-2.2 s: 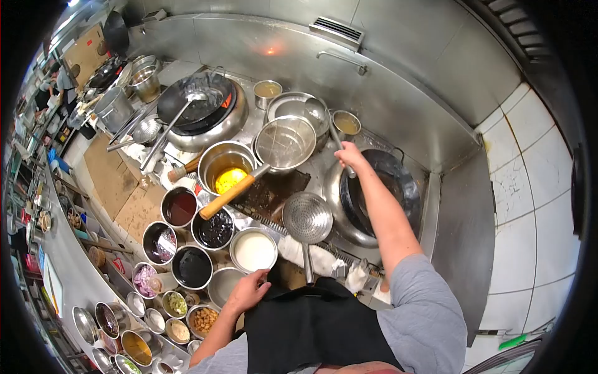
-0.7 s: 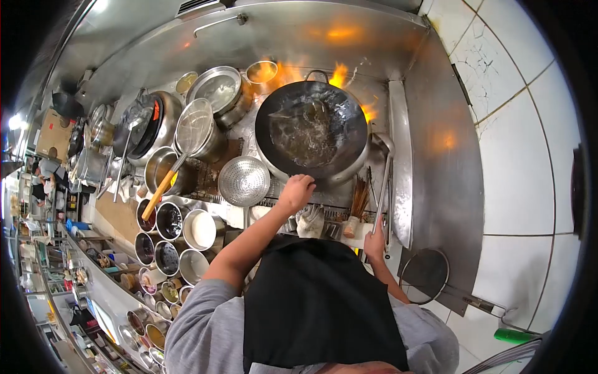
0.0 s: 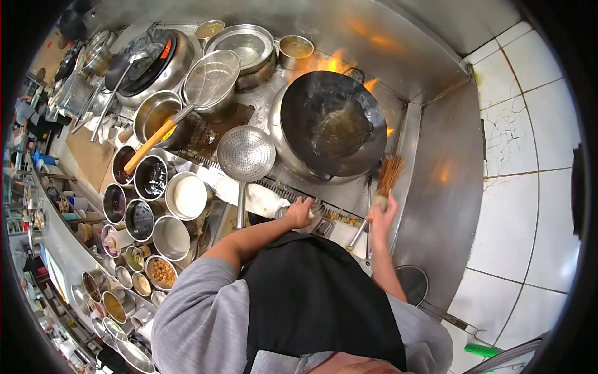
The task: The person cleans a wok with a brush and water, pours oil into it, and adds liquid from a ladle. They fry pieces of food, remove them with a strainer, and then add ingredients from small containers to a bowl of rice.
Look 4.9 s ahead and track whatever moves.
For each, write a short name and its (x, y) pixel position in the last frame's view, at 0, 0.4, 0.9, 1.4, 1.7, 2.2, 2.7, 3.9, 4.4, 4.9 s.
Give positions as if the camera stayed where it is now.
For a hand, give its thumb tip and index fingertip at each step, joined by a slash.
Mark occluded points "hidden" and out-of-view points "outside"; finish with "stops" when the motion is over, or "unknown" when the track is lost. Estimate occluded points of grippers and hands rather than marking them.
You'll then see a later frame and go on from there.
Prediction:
black wok: (334, 124) (334, 124) (334, 124) (335, 123) (328, 121) (331, 121) (325, 128) (347, 134) (334, 123) (336, 124)
bamboo wok brush: (386, 183) (344, 120) (347, 105) (321, 102) (350, 112) (357, 102) (365, 172) (404, 168) (395, 125) (391, 104)
white folded cloth: (309, 217) (293, 197) (313, 183) (320, 184) (303, 176) (307, 177) (267, 172) (280, 167) (312, 182) (308, 218)
left hand: (309, 220)/(311, 202) (285, 184)/(302, 187) (314, 164)/(314, 168) (319, 171)/(308, 167) (304, 163)/(296, 158) (306, 164)/(298, 157) (274, 159)/(271, 151) (292, 160)/(288, 141) (315, 169)/(307, 166) (312, 228)/(307, 208)
right hand: (378, 203)/(390, 195) (361, 122)/(364, 124) (349, 118)/(350, 114) (322, 120)/(325, 114) (362, 122)/(364, 122) (358, 115)/(361, 110) (364, 196)/(369, 188) (404, 175)/(405, 170) (384, 127)/(403, 118) (382, 125)/(390, 115)

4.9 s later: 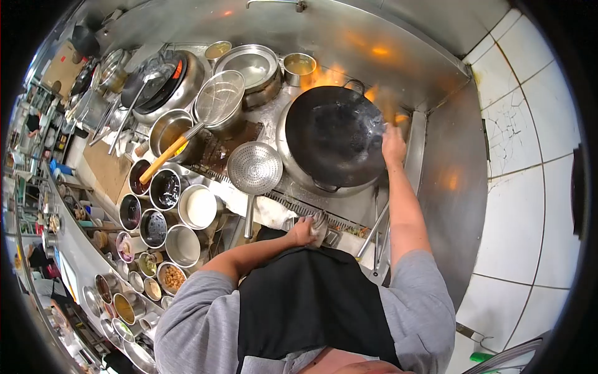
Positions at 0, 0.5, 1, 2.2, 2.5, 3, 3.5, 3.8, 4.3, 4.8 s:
long steel ladle: (381, 217) (381, 217) (381, 217) (381, 217) (381, 217) (388, 245) (387, 241) (387, 222) (393, 243) (428, 248)
bamboo wok brush: (389, 112) (392, 104) (388, 106) (378, 210) (352, 235) stops
mesh strainer with wooden handle: (205, 120) (205, 120) (205, 120) (205, 120) (205, 120) (205, 120) (204, 120) (206, 122) (299, 15) outside
left hand: (318, 238)/(313, 219) (331, 192)/(326, 193) (330, 194)/(328, 193) (321, 225)/(320, 196) (314, 232)/(307, 212) (305, 216)/(304, 199) (163, 159)/(160, 149) (205, 169)/(202, 168) (286, 90)/(283, 64) (307, 55)/(305, 29)
right hand: (383, 134)/(389, 124) (378, 126)/(382, 121) (393, 130)/(399, 120) (367, 198)/(377, 188) (361, 225)/(364, 216) (361, 242)/(370, 234) (363, 244)/(372, 237) (368, 223)/(381, 216) (370, 228)/(387, 217) (373, 239)/(390, 224)

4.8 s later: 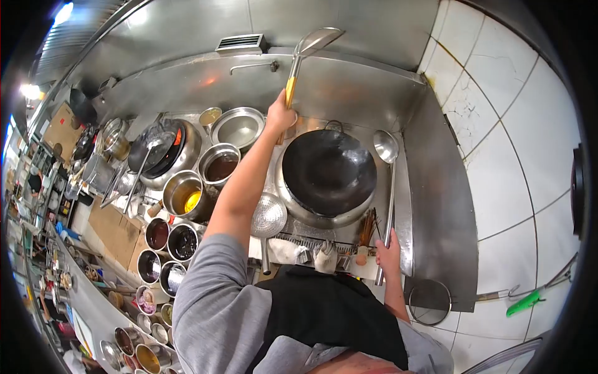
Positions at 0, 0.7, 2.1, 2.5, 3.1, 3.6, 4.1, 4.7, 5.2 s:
long steel ladle: (392, 187) (231, 171) (336, 154) (247, 163) (224, 166) (321, 161) (317, 153) (225, 174) (251, 150)
mesh strainer with wooden handle: (301, 54) (176, 172) (303, 166) (197, 166) (174, 178) (289, 165) (274, 162) (172, 182) (218, 167)
left hand: (288, 107)/(282, 86) (200, 214)/(194, 204) (296, 194)/(296, 195) (218, 201)/(212, 196) (202, 215)/(196, 209) (282, 192)/(284, 193) (272, 199)/(272, 196) (195, 220)/(190, 213) (234, 203)/(231, 197)
right hand: (378, 243)/(390, 228) (247, 186)/(245, 181) (346, 202)/(353, 180) (260, 187)/(257, 176) (236, 158)/(238, 166) (332, 189)/(331, 181) (327, 196)/(332, 174) (228, 175)/(232, 174) (277, 156)/(278, 160)

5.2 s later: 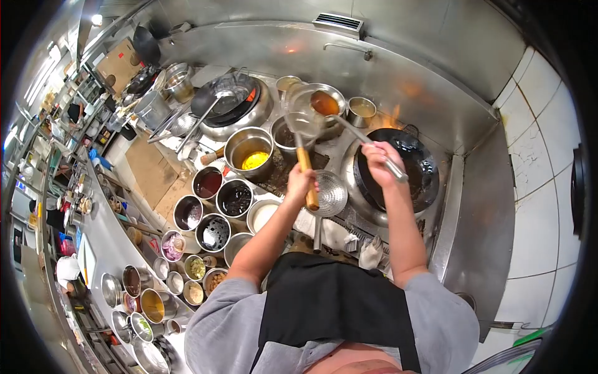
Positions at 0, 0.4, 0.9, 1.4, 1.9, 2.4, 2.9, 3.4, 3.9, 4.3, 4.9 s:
long steel ladle: (350, 127) (421, 175) (387, 141) (309, 143) (347, 130) (426, 182) (361, 133) (305, 143) (341, 130) (421, 184) (376, 138)
mesh strainer with wooden handle: (300, 134) (384, 163) (329, 135) (245, 138) (286, 131) (386, 164) (294, 125) (244, 140) (292, 132) (380, 165) (292, 116)
left hand: (314, 173)/(311, 166) (374, 183)/(374, 184) (331, 177)/(331, 173) (265, 180)/(262, 174) (304, 173)/(301, 169) (374, 187)/(374, 187) (305, 171)/(303, 164) (260, 182)/(258, 176) (302, 175)/(301, 170) (369, 185)/(370, 186) (304, 172)/(301, 162)
right hand: (378, 141)/(377, 145) (421, 205)/(423, 191) (393, 181)/(395, 162) (311, 152)/(312, 152) (373, 141)/(371, 144) (424, 216)/(430, 196) (371, 167)/(373, 149) (310, 137)/(313, 139) (376, 148)/(370, 150) (416, 216)/(425, 198) (383, 173)/(383, 156)

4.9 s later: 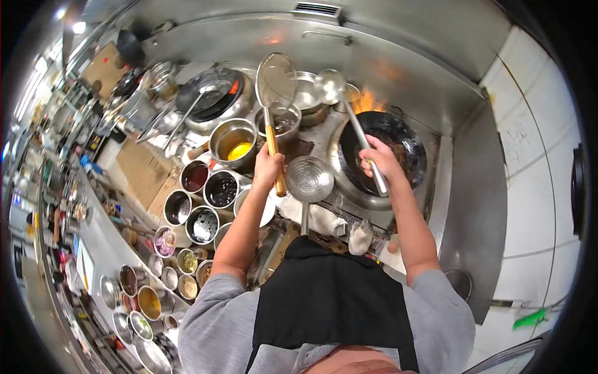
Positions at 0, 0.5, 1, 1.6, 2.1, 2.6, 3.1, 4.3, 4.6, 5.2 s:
long steel ladle: (353, 119) (283, 130) (315, 109) (419, 169) (410, 156) (366, 134) (287, 141) hidden hidden (148, 226)
mesh strainer with wooden handle: (270, 104) (216, 137) (266, 124) (370, 148) (306, 128) (274, 126) stops
small steel bowl: hidden hidden hidden hidden hidden outside outside outside outside (142, 347)
pale food pieces: hidden hidden hidden hidden hidden outside outside outside outside (144, 345)
left hand: (283, 157)/(280, 148) (231, 177)/(229, 173) (275, 164)/(274, 159) (363, 174)/(364, 174) (303, 164)/(306, 167) (274, 181)/(279, 182) (197, 286)/(196, 280) outside outside (159, 352)/(159, 353)
right hand: (363, 153)/(363, 137) (285, 128)/(290, 128) (346, 119)/(342, 122) (416, 210)/(424, 188) (408, 207)/(416, 185) (376, 178)/(375, 170) (289, 153)/(293, 162) (98, 268)/(101, 269) (99, 268)/(100, 272) (178, 241)/(173, 240)

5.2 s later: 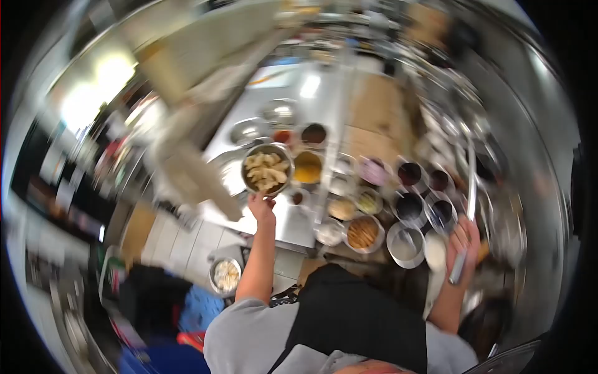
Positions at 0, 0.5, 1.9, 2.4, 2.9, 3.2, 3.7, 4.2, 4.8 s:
long steel ladle: (472, 187) (500, 346) (473, 373) outside hidden hidden hidden outside outside
small steel bowl: (267, 169) (502, 284) (492, 307) (476, 307) (465, 288) (387, 232) (268, 204) stops
pale food pieces: (266, 171) (490, 274) (484, 334) stops
left hand: (263, 190)/(260, 189) (481, 274)/(479, 272) (478, 301)/(475, 297) (459, 303)/(457, 300) (445, 287)/(442, 286) (367, 247)/(364, 245) (267, 223)/(273, 227) (356, 221)/(365, 219) (437, 285)/(437, 286)
right hand: (471, 222)/(469, 216) (474, 362)/(485, 358) outside outside (465, 328)/(478, 321) (427, 284)/(425, 279) (357, 244)/(357, 240) (431, 231)/(435, 224) (445, 299)/(445, 290)

